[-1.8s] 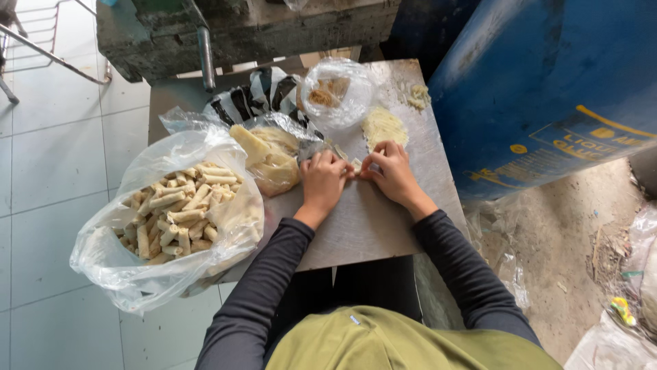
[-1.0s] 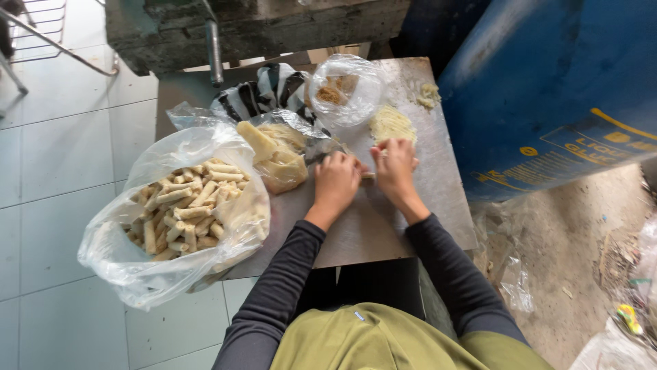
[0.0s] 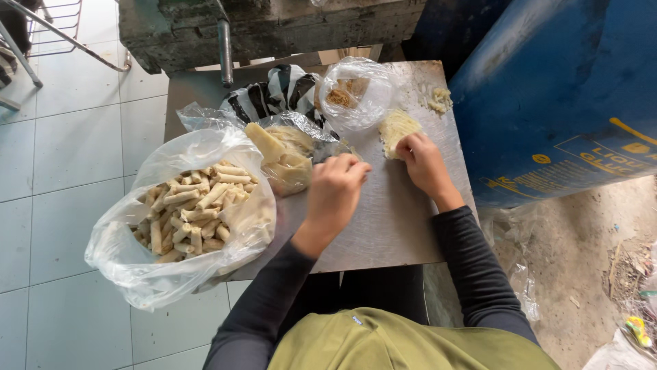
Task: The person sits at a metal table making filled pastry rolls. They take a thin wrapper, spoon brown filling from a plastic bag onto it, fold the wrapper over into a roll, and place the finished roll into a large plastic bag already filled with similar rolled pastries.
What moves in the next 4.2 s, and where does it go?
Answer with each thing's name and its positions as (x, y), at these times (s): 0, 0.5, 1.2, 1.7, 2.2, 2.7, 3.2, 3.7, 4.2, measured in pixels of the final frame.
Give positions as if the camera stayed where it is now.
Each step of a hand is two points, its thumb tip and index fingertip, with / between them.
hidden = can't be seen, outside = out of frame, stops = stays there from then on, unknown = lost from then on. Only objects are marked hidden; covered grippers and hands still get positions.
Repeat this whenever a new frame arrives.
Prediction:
thin pastry wrapper (filled roll): hidden hidden (357, 185) (368, 198) (365, 208) (359, 210) (358, 211) (360, 210) (365, 208)
thin pastry wrapper (filled roll): (396, 139) (449, 133) (408, 184) stops
small clear plastic spoon: hidden hidden hidden (359, 89) (355, 96) (386, 113) (374, 209) (378, 215) (382, 105)
left hand: (363, 178)/(366, 171) (393, 154)/(387, 148) (341, 193)/(337, 178) (360, 204)/(364, 187) (348, 207)/(349, 191) (339, 213)/(338, 197) (340, 215)/(339, 201) (343, 214)/(340, 199) (351, 214)/(349, 202)
right hand: (401, 150)/(401, 149) (450, 118)/(450, 120) (378, 111)/(383, 108) (372, 93)/(370, 88) (363, 98)/(362, 96) (413, 125)/(409, 121) (398, 215)/(394, 212) (416, 228)/(401, 218) (397, 118)/(400, 120)

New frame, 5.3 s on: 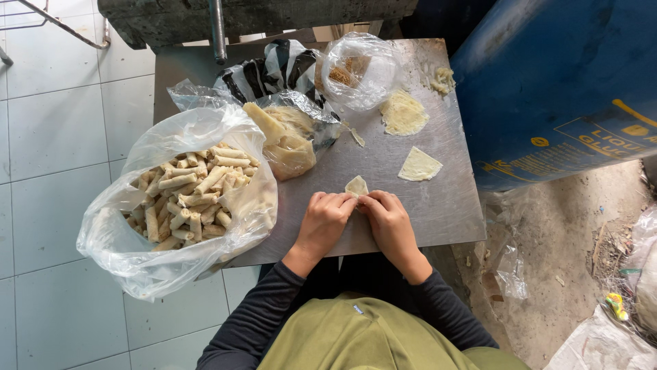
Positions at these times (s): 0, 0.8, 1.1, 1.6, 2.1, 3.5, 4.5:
thin pastry wrapper (filled roll): (419, 165) (419, 165) (419, 165) (419, 165) (419, 165) (384, 163) (378, 169)
left hand: (350, 208)/(354, 201) (350, 204)/(351, 197) (352, 192)/(345, 192) (350, 191)/(343, 189) (349, 186)/(343, 184) (218, 174)/(203, 182) (359, 191)/(352, 189)
right hand: (364, 209)/(362, 198) (364, 202)/(364, 195) (361, 191)/(365, 188) (359, 192)/(363, 186) (360, 184)/(365, 180) (389, 171)/(388, 169) (374, 80)/(371, 74)

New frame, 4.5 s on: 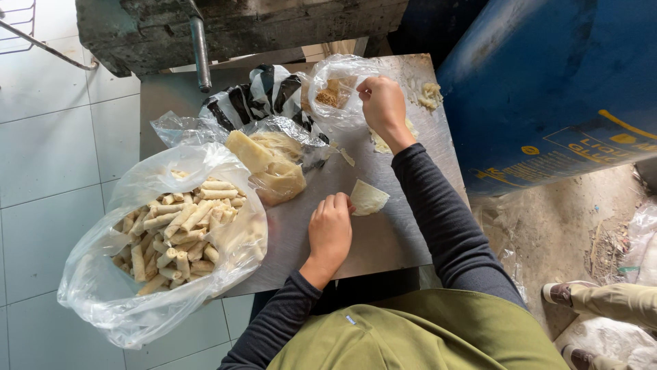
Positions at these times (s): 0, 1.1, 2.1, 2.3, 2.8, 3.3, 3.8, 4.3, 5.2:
thin pastry wrapper (filled roll): (368, 198) (357, 203) stops
small clear plastic spoon: (350, 90) (375, 157) (381, 206) (394, 187) (350, 100) hidden hidden hidden hidden
left hand: (353, 207)/(346, 205) (339, 205)/(335, 197) (336, 200)/(333, 194) (336, 201)/(336, 196) (340, 207)/(342, 192) (345, 209)/(345, 194) (349, 207)/(348, 192) (353, 208)/(351, 194) (352, 210)/(349, 199)
right hand: (363, 94)/(360, 88) (408, 165)/(402, 163) (417, 220)/(405, 212) (422, 202)/(419, 194) (359, 115)/(366, 108) (391, 216)/(370, 200) (379, 204)/(381, 202) stops

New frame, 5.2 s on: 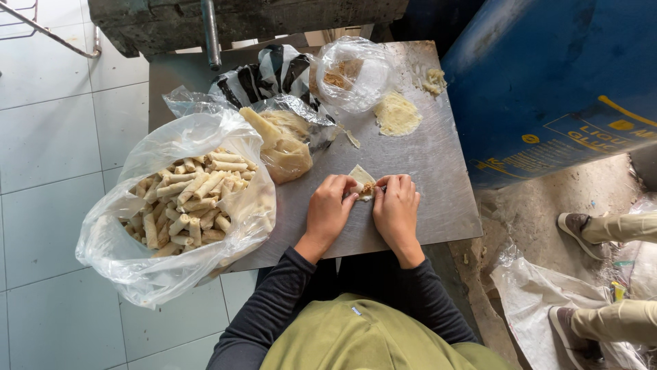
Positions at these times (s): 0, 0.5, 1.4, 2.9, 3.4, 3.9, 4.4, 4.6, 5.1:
thin pastry wrapper (filled roll): (362, 184) (361, 183) (359, 177) (358, 173) (355, 150) (352, 162) hidden hidden hidden
left hand: (356, 194)/(353, 184) (357, 202)/(356, 190) (357, 183)/(351, 181) (355, 173)/(351, 171) (353, 143)/(341, 141) (357, 166)/(344, 160) (172, 223)/(138, 226) (169, 213)/(138, 207) (379, 135)/(390, 116)
right hand: (378, 189)/(380, 185) (374, 191)/(378, 181) (357, 182)/(363, 178) (361, 175)/(366, 170) (358, 146)/(365, 144) (389, 136)/(391, 131) (385, 133)/(389, 125) (389, 128)/(390, 125) (416, 103)/(415, 104)

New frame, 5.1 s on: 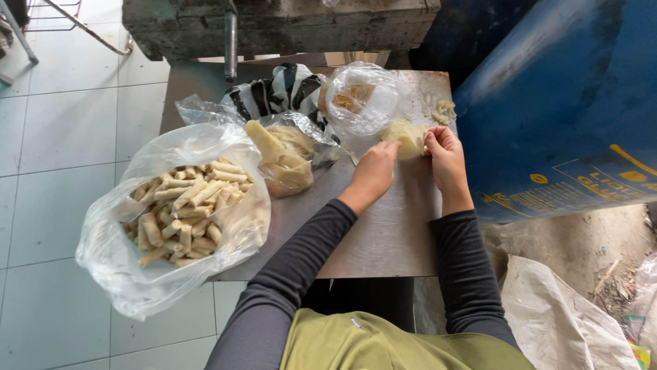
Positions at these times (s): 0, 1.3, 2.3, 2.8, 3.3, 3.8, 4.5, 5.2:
thin pastry wrapper (filled roll): (408, 139) (368, 187) (360, 194) stops
small clear plastic spoon: hidden (361, 101) (386, 169) (371, 197) (378, 202) (371, 106) hidden hidden
left hand: (388, 159)/(401, 142) (351, 189)/(347, 178) (342, 195)/(340, 185) (339, 193)/(336, 183) (340, 192)/(337, 184) (345, 194)/(346, 184) (353, 200)/(351, 190) (352, 212)/(353, 201)
right hand: (428, 131)/(427, 131) (372, 100)/(371, 96) (413, 180)/(410, 177) (394, 205)/(390, 199) (408, 220)/(399, 208) (384, 120)/(387, 113) (377, 201)/(381, 199) (376, 201)/(380, 197)

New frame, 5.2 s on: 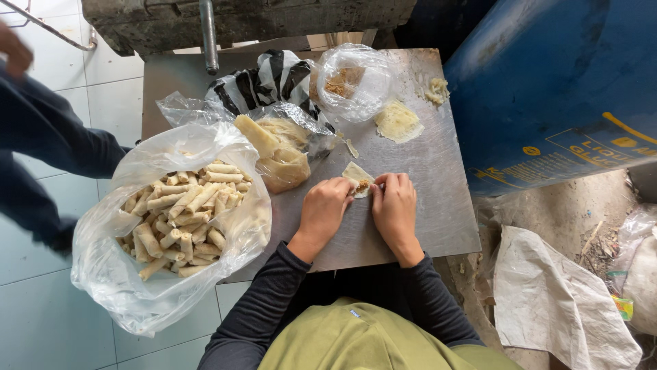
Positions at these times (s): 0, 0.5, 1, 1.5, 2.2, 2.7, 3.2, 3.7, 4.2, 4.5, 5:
thin pastry wrapper (filled roll): (358, 180) (355, 176) (353, 172) (351, 175) (350, 172) (350, 169) (351, 187) (346, 177) hidden hidden hidden
left hand: (352, 199)/(352, 188) (346, 192)/(350, 188) (351, 184)/(347, 183) (347, 187)/(343, 184) (348, 178)/(345, 178) (348, 174)/(344, 170) (341, 182)/(332, 174) (354, 178)/(340, 172) (198, 162)/(183, 163) (343, 173)/(347, 162) (383, 123)/(375, 119)
right hand: (375, 186)/(378, 181) (362, 190)/(363, 179) (360, 184)/(360, 183) (358, 189)/(360, 182) (358, 180)/(362, 173) (360, 173)/(362, 166) (355, 182)/(362, 173) (379, 144)/(385, 145) (390, 135)/(395, 126) (389, 126)/(392, 125) (416, 103)/(415, 106)

